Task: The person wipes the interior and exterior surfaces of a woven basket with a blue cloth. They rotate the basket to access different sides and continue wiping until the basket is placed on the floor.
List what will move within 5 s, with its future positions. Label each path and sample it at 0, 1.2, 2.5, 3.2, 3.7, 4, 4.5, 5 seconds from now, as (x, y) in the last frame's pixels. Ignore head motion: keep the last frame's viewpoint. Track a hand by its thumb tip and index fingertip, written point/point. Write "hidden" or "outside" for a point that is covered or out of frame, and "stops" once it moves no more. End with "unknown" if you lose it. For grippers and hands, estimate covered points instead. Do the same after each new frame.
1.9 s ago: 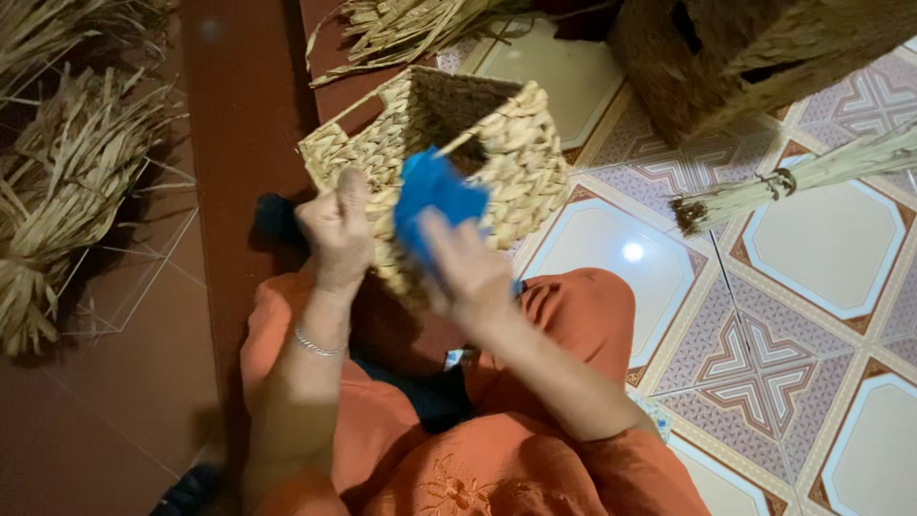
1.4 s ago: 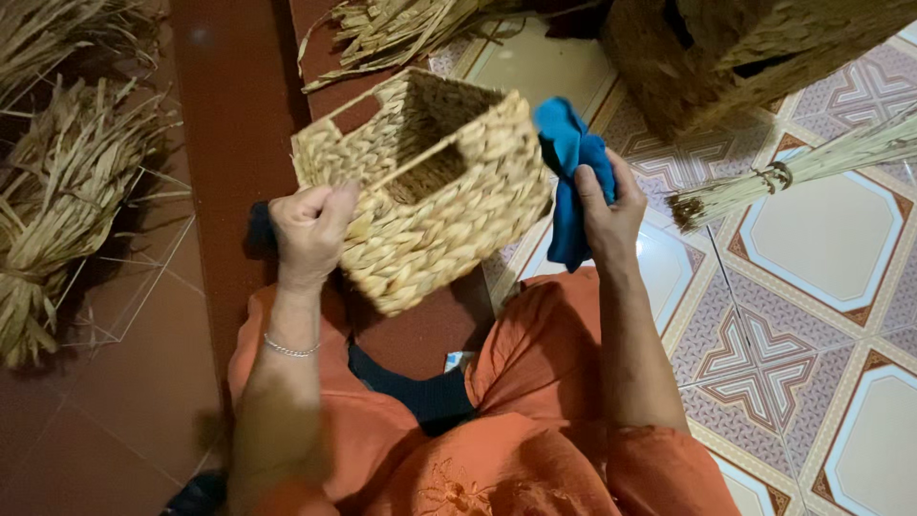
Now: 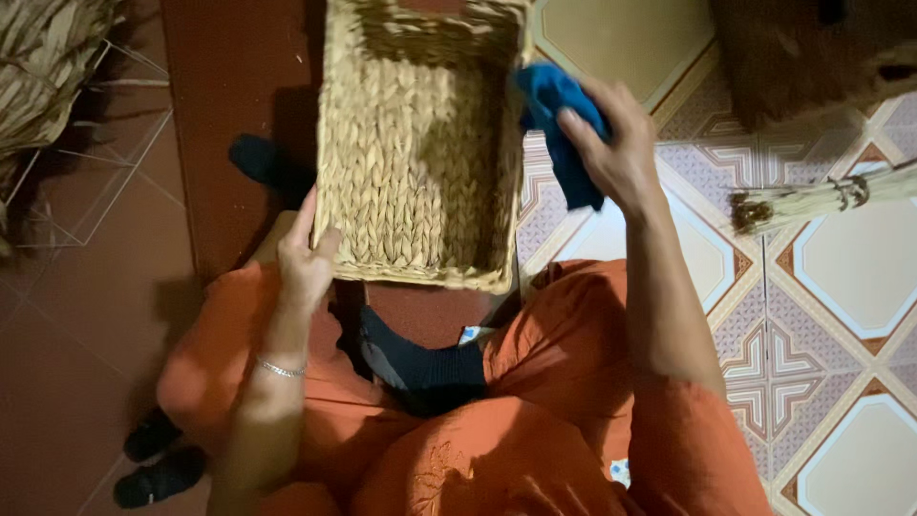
blue cloth: (562, 129) (612, 164) (603, 167) (464, 249) (521, 167) (476, 264) (497, 205) (517, 166)
left hand: (334, 232)/(319, 188) (463, 280)/(458, 268) (439, 282)/(437, 265) (446, 270)/(439, 267) (453, 273)/(443, 265) (450, 274)/(435, 265) (458, 265)/(450, 260) (352, 214)/(274, 191)
right hand: (561, 118)/(572, 80) (654, 153)/(633, 140) (631, 155)/(634, 134) (467, 263)/(467, 229) (507, 200)/(516, 169) (489, 259)/(487, 229) (482, 232)/(489, 201) (527, 157)/(529, 123)

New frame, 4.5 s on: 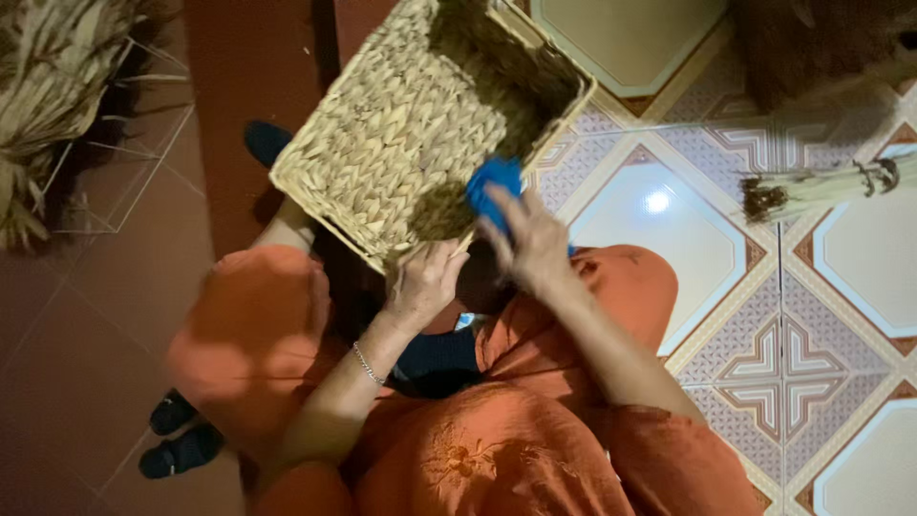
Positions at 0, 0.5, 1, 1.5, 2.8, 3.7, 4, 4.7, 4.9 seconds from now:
woven rectangular basket: (433, 129) (425, 131) (460, 136) (468, 134) (442, 119) (437, 118) (439, 122) (441, 110) (436, 107)
blue cloth: (497, 193) (514, 154) outside (353, 142) (574, 68) (573, 69) (570, 70) (466, 222) (498, 179)
left hand: (460, 254)/(451, 249) (355, 205)/(280, 183) (386, 232)/(323, 188) (399, 242)/(332, 208) (356, 80)/(363, 78) (359, 84)/(357, 71) (360, 79)/(359, 67) (440, 267)/(429, 245) (437, 260)/(423, 259)
right hand: (482, 221)/(489, 190) (523, 144)/(525, 110) outside (363, 172)/(335, 147) (603, 39)/(609, 14) (597, 44)/(608, 18) (597, 41)/(608, 15) (457, 256)/(458, 231) (497, 206)/(488, 176)

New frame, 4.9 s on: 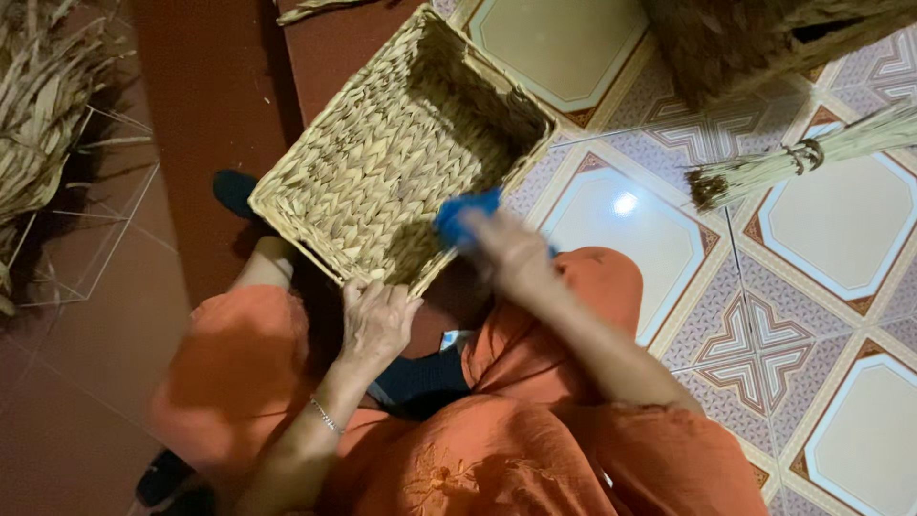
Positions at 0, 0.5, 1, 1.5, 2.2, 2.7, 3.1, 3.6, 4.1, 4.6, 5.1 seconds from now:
woven rectangular basket: (404, 155) (401, 153) (405, 154) (421, 173) (440, 169) (441, 162) (433, 165) (429, 159) (426, 156) (421, 153) (437, 155)
blue cloth: (470, 219) (431, 262) (527, 156) (551, 164) (375, 235) (391, 217) (473, 137) (345, 268) (477, 132) (465, 158) (365, 283)
left hand: (417, 302)/(403, 303) (417, 294)/(398, 302) (428, 288)/(401, 299) (341, 231)/(342, 251) (305, 190)/(303, 231) (301, 183)/(302, 221) (306, 182)/(302, 223) (290, 179)/(301, 216) (286, 168)/(297, 206) (291, 173)/(299, 206) (302, 177)/(298, 213)
right hand: (472, 244)/(460, 217) (434, 290)/(432, 262) (516, 171)/(531, 147) (565, 170)/(579, 135) (415, 259)/(381, 239) (405, 267)/(377, 238) (497, 157)/(501, 129) (371, 335)/(341, 291) (484, 153)/(495, 125) (503, 183)/(494, 145) (381, 331)/(351, 298)

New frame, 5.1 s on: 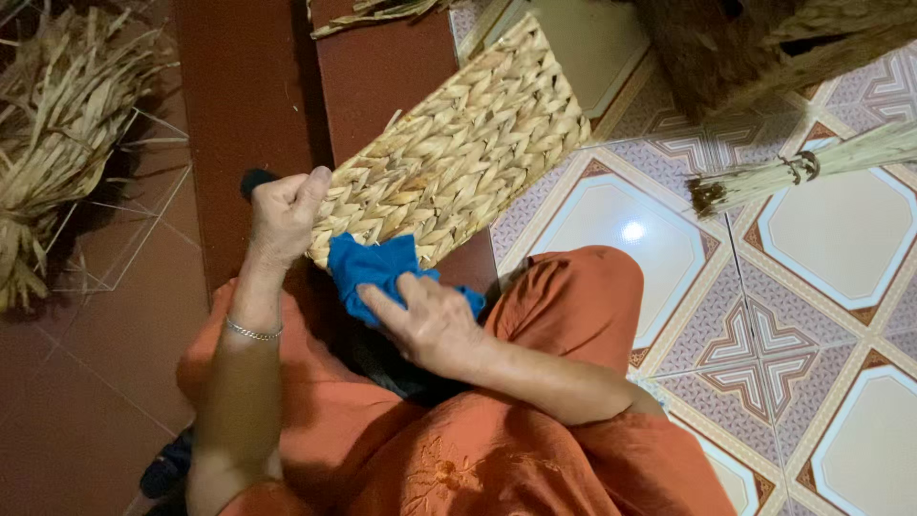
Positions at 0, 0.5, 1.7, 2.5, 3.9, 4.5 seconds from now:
woven rectangular basket: (451, 155) (434, 160) (444, 159) (437, 135) (446, 133) (417, 125)
blue cloth: (381, 272) (525, 84) (341, 278) (350, 279) (470, 159) (531, 97)
left hand: (324, 173)/(319, 208) (291, 164)/(328, 198) (326, 182)/(333, 211) (314, 165)/(322, 194) (339, 132)/(353, 142) (306, 141)/(309, 166)
right hand: (395, 320)/(368, 285) (528, 97)/(546, 68) (370, 315)/(335, 296) (380, 320)/(346, 297) (475, 217)/(466, 178) (535, 113)/(551, 73)

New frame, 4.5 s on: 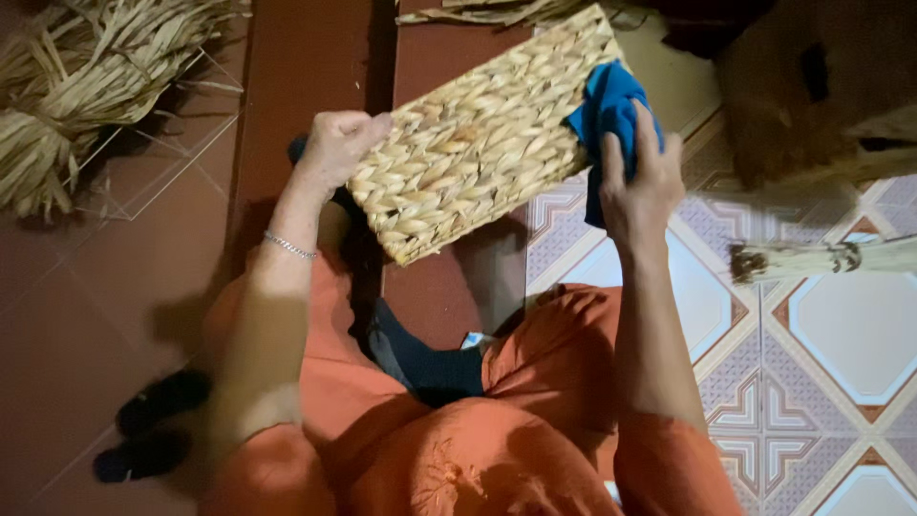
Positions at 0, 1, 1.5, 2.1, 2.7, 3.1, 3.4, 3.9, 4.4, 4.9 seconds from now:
woven rectangular basket: (490, 132) (488, 141) (459, 151) (490, 201) (484, 199) (493, 203) (501, 195) (486, 201) (489, 193) (494, 189)
blue cloth: (612, 126) (648, 149) (613, 174) (568, 174) (577, 161) (531, 148) (427, 178) (567, 125) (491, 210) (451, 244)
left hand: (386, 124)/(380, 148) (377, 257)/(338, 178) (378, 213)/(357, 190) (390, 220)/(387, 206) (391, 217)/(378, 198) (392, 219)/(380, 201) (381, 220)/(390, 202) (381, 220)/(385, 203) (371, 218)/(381, 202) (375, 215)/(390, 200)
right hand: (611, 142)/(637, 108) (679, 128)/(690, 114) (632, 139)/(628, 124) (560, 209)/(548, 168) (585, 162)/(601, 136) (517, 194)/(525, 145) (434, 217)/(418, 184) (559, 147)/(575, 117) (525, 256)/(496, 214) (457, 289)/(444, 261)

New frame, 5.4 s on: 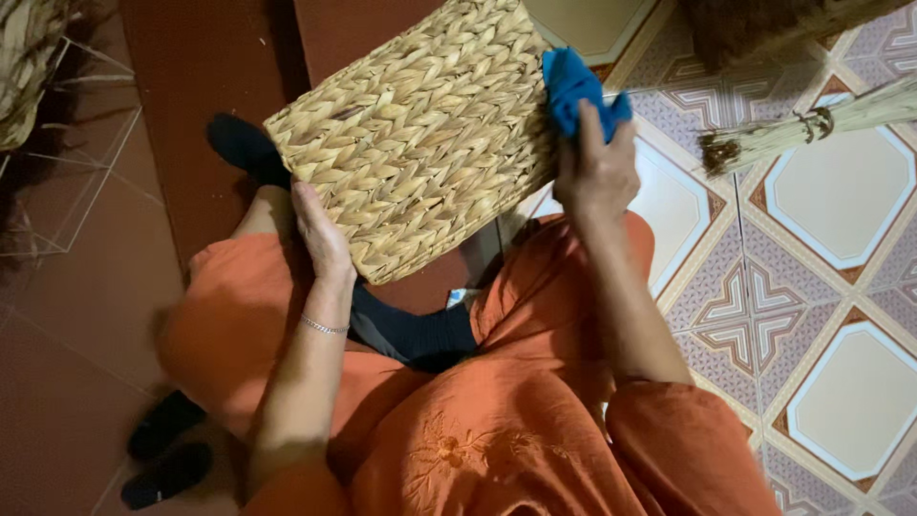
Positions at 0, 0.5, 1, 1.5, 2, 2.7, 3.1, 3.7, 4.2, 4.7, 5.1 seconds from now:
woven rectangular basket: (423, 136) (441, 126) (462, 146) (429, 134) (442, 150) (444, 133) (440, 148) (439, 144) (445, 131) (483, 81) (455, 99)
blue cloth: (577, 97) (424, 181) (354, 172) (510, 8) (384, 74) (390, 192) (477, 162) (594, 130) (630, 121) (625, 118) (581, 154)
left hand: (298, 190)/(306, 165) (300, 186)/(310, 169) (314, 191)/(321, 166) (307, 190)/(315, 169) (302, 193)/(307, 168) (307, 193)/(309, 171) (306, 204)/(310, 179) (315, 195)/(309, 172) (326, 200)/(318, 167) (403, 231)/(390, 245) (197, 45)/outside
right hand: (567, 142)/(580, 105) (471, 214)/(439, 183) (370, 215)/(342, 183) (510, 56)/(531, 6) (402, 86)/(383, 55) (440, 224)/(406, 197) (494, 216)/(474, 171) (603, 153)/(624, 117) (642, 106)/(637, 77) (650, 176)/(657, 120) (605, 216)/(605, 166)

